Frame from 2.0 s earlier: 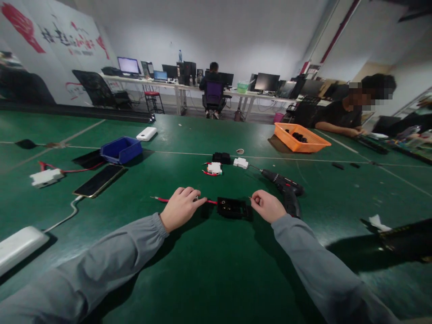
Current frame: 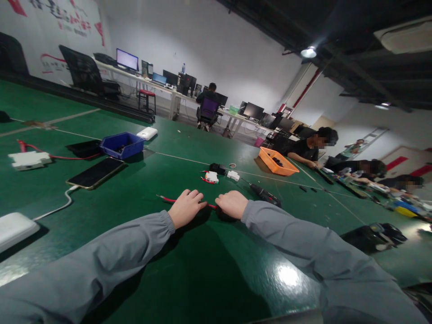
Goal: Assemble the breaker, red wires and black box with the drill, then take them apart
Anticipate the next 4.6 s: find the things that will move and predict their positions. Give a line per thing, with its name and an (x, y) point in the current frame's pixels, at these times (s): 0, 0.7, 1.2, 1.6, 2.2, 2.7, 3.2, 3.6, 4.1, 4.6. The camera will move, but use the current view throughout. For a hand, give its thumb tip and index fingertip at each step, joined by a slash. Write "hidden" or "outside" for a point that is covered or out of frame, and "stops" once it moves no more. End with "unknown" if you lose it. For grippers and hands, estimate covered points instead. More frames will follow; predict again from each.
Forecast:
black cordless drill: (265, 195) (269, 202) (273, 205) (275, 206) (279, 206) (276, 216) (270, 217) (270, 214) (262, 210) (267, 209)
right hand: (221, 205)/(222, 206) (270, 204)/(277, 212) (269, 208)/(270, 212) unknown

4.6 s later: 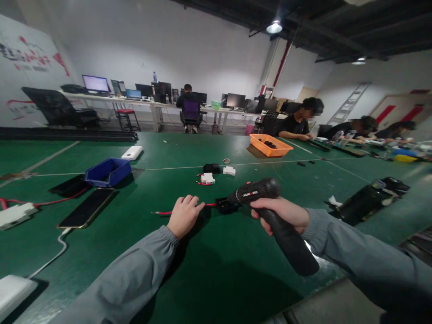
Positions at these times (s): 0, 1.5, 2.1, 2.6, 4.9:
right hand: (250, 203)/(256, 214) (255, 206)/(258, 211) (256, 208)/(251, 208) (261, 206)/(259, 213) (230, 320)/(244, 287)

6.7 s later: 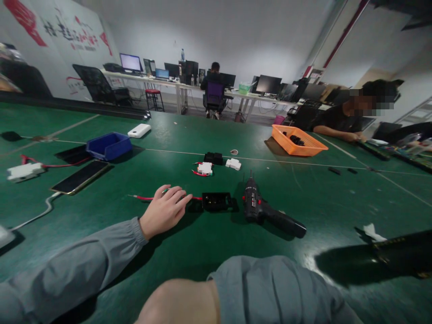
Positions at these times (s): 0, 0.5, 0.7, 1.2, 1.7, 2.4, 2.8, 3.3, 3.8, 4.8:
black box: (217, 202) (217, 202) (217, 202) (217, 201) (218, 198) (170, 174) (142, 167) (142, 167) (142, 165) (140, 164)
white breaker with red wires attached: (147, 199) (147, 199) (147, 199) (163, 191) (163, 193) hidden hidden (114, 205) (101, 197) hidden
left hand: (184, 204)/(193, 197) (203, 214)/(209, 203) (202, 210)/(207, 199) (198, 204)/(207, 197) (202, 205)/(205, 197) (162, 185)/(156, 182) (139, 176)/(130, 177) (138, 174)/(137, 159) (143, 178)/(145, 162) (138, 178)/(143, 162)
right hand: outside outside/(151, 303) (126, 321)/(151, 301) (132, 315)/(153, 301) stops

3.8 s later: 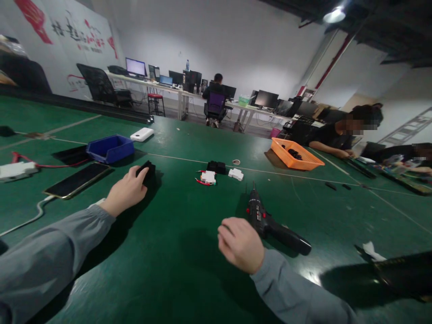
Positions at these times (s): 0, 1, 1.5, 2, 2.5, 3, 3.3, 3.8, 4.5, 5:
white breaker with red wires attached: (99, 203) hidden hidden hidden hidden hidden hidden (120, 206) stops
white breaker: (208, 177) (208, 177) (208, 177) (208, 177) (208, 177) (208, 177) (208, 177) (208, 177) (208, 177) (191, 202)
short red wire: (203, 183) (203, 183) (203, 183) (205, 184) (198, 195) (189, 236) (188, 235) (189, 234) (189, 238) (189, 238)
left hand: (145, 185)/(149, 167) (141, 184)/(147, 168) (142, 184)/(150, 168) (142, 184)/(151, 168) (144, 184)/(150, 168) (142, 182)/(147, 166) (139, 180)/(140, 166) (139, 179)/(138, 166) (139, 185)/(150, 167) (137, 185)/(150, 167)

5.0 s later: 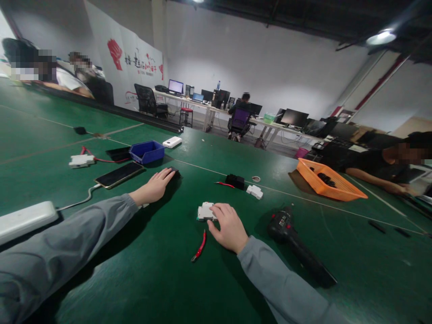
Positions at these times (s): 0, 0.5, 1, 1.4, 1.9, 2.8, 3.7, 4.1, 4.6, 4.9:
white breaker: (207, 212) (203, 220) (198, 228) (197, 232) stops
short red wire: (225, 184) (225, 184) (225, 184) (225, 184) (216, 183) (226, 245) stops
black box: (235, 181) (235, 181) (235, 181) (235, 181) (235, 181) (235, 181) (229, 209) (222, 226) (220, 213) (211, 218)
left hand: (162, 187)/(175, 172) (163, 187)/(175, 172) (164, 185)/(177, 171) (161, 185)/(176, 171) (160, 184)/(176, 171) (160, 182)/(172, 169) (165, 181)/(168, 170) (167, 183)/(168, 168) (164, 183)/(171, 171) (170, 183)/(171, 173)
right hand: (209, 222)/(208, 210) (208, 227)/(204, 213) (208, 228)/(202, 218) (220, 197)/(218, 192) (220, 190)/(219, 183) (230, 197)/(231, 192) (227, 214)/(230, 202) (224, 231)/(227, 218) (222, 220)/(225, 210) (213, 223)/(213, 213)

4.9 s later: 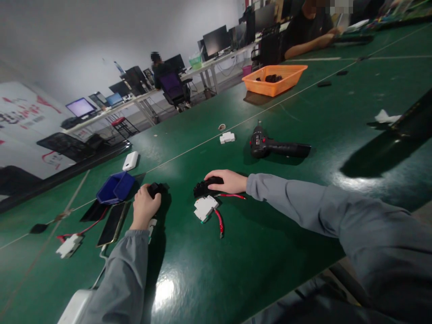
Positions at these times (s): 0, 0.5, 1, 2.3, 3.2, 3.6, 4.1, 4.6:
black box: (157, 189) (157, 191) (157, 194) (153, 204) (153, 204) (153, 202) (182, 171) (209, 143)
white breaker with red wires attached: (153, 226) (153, 226) (153, 226) (148, 231) (151, 222) (152, 221) (181, 187) (210, 157)
black box: (207, 186) (210, 205) (211, 197) (219, 214) (216, 211) stops
left hand: (157, 193)/(150, 185) (160, 189)/(154, 185) (161, 189)/(155, 190) (153, 231)/(155, 218) (151, 228)/(158, 219) (148, 217)/(138, 204) (182, 180)/(177, 168) (207, 147)/(202, 140)
right hand: (210, 188)/(204, 182) (214, 206)/(207, 199) (215, 201)/(206, 190) (214, 202)/(208, 201) (211, 197)/(208, 202) stops

